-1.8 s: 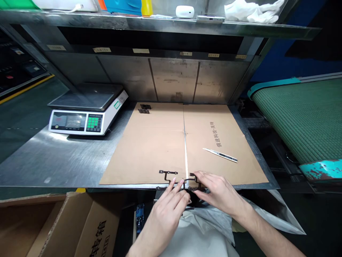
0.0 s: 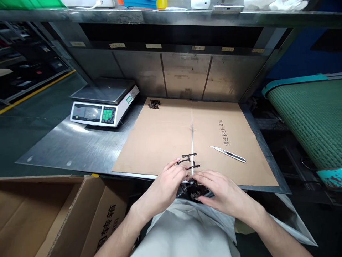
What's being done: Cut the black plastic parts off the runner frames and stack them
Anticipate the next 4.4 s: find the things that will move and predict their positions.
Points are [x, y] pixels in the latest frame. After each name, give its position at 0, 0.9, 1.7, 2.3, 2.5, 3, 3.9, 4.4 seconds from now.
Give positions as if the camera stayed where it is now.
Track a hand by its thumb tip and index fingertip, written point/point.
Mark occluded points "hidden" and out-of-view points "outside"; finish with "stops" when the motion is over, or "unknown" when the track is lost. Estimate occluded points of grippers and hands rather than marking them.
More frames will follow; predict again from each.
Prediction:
black plastic runner frame: [185, 170] [189, 174] [182, 188] [189, 176] [189, 176] [183, 186] [178, 191] [178, 190]
stack of black plastic parts: [197, 190] [199, 196] [198, 201] [196, 199] [196, 199] [199, 203] stops
left hand: [181, 178]/[190, 183] [183, 182]/[193, 189] [177, 187]/[182, 196] [183, 191]/[190, 194] [185, 192]/[192, 193] [171, 191]/[186, 196] [172, 187]/[178, 194] [169, 188]/[175, 192]
right hand: [200, 196]/[190, 179] [203, 201]/[191, 185] [200, 209]/[189, 192] [200, 203]/[189, 192] [201, 204]/[191, 194] [201, 211]/[190, 191] [197, 221]/[190, 190] [195, 232]/[194, 187]

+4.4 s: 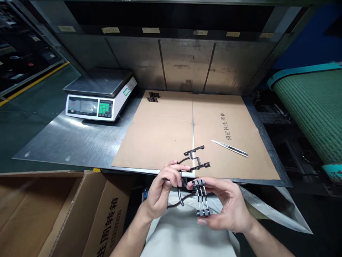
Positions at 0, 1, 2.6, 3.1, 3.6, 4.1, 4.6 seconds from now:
black plastic runner frame: [180, 186] [181, 183] [173, 157] [185, 157] [197, 158] [209, 179] [206, 191]
stack of black plastic parts: [201, 198] [202, 194] [216, 161] [293, 198] [310, 214] [217, 176] [213, 193]
left hand: [170, 183]/[177, 188] [168, 183]/[174, 187] [164, 165]/[166, 167] unknown
right hand: [197, 226]/[196, 182] [195, 219]/[200, 177] [214, 171]/[221, 149] [286, 195]/[302, 201] [298, 201]/[311, 207] [222, 185]/[215, 165] [214, 196]/[207, 181]

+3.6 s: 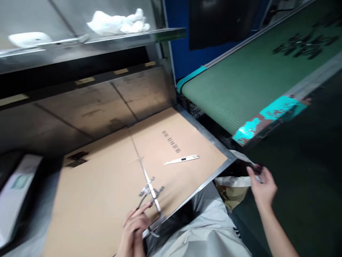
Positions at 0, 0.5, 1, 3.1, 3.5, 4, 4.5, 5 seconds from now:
black plastic runner frame: [151, 207] [167, 229] [169, 247] hidden [238, 167] hidden hidden hidden
stack of black plastic parts: [258, 171] [174, 216] [180, 240] [254, 167] [281, 213] [196, 192] [109, 170] [76, 166]
left hand: [139, 231]/[147, 229] outside/[182, 252] outside unknown
right hand: [247, 168]/[256, 164] [185, 218]/[165, 207] [185, 237]/[166, 234] [247, 168]/[253, 162] [270, 210]/[277, 206] unknown

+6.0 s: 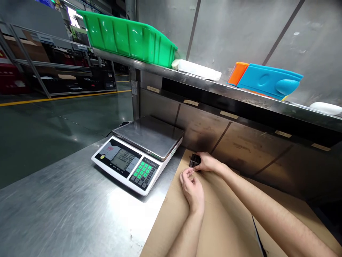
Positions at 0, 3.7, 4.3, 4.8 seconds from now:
stack of black plastic parts: [195, 161] [196, 154] stops
left hand: [192, 179]/[191, 170] outside outside [329, 223]/outside

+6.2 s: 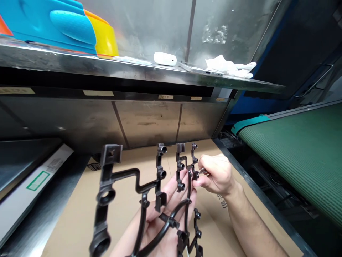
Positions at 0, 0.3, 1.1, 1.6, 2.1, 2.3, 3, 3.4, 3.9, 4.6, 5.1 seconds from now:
black plastic runner frame: [169, 221] [167, 218] [165, 214] [158, 199] [201, 236] outside hidden outside outside outside outside
silver utility knife: [203, 171] [201, 171] [198, 172] [202, 186] [205, 198] [223, 207] stops
left hand: [164, 196]/[173, 170] [162, 196]/[172, 167] [158, 194]/[170, 164] [159, 186]/[176, 162] [197, 203]/[212, 178] [216, 249]/[250, 235] outside outside outside/[189, 253] outside outside
right hand: [195, 187]/[204, 179] [194, 187]/[203, 178] [192, 187]/[203, 179] [224, 162]/[225, 175] [231, 213]/[222, 211] outside outside outside outside outside outside

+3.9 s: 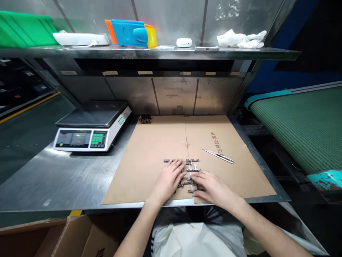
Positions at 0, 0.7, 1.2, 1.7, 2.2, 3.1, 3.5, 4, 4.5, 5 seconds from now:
black plastic runner frame: [182, 175] [177, 178] [181, 180] [182, 182] [183, 186] [185, 188] [182, 185] [174, 181] [188, 186] [188, 186]
stack of black plastic parts: hidden hidden hidden [205, 186] [205, 183] [204, 188] [206, 185] [214, 184] [203, 188] [201, 184]
left hand: [185, 173]/[188, 163] [176, 178]/[181, 180] [184, 180]/[188, 178] [183, 190]/[186, 190] [193, 199]/[198, 194] [191, 203]/[195, 202] [186, 197]/[188, 196] [170, 187]/[173, 181] [188, 192]/[192, 185] [191, 201]/[199, 196]
right hand: [194, 194]/[188, 178] [192, 200]/[184, 181] [197, 197]/[187, 184] [206, 194]/[200, 175] [208, 192]/[200, 173] [206, 196]/[198, 181] [207, 193]/[200, 176] [216, 194]/[213, 172] [204, 195]/[199, 178] [202, 191]/[200, 171]

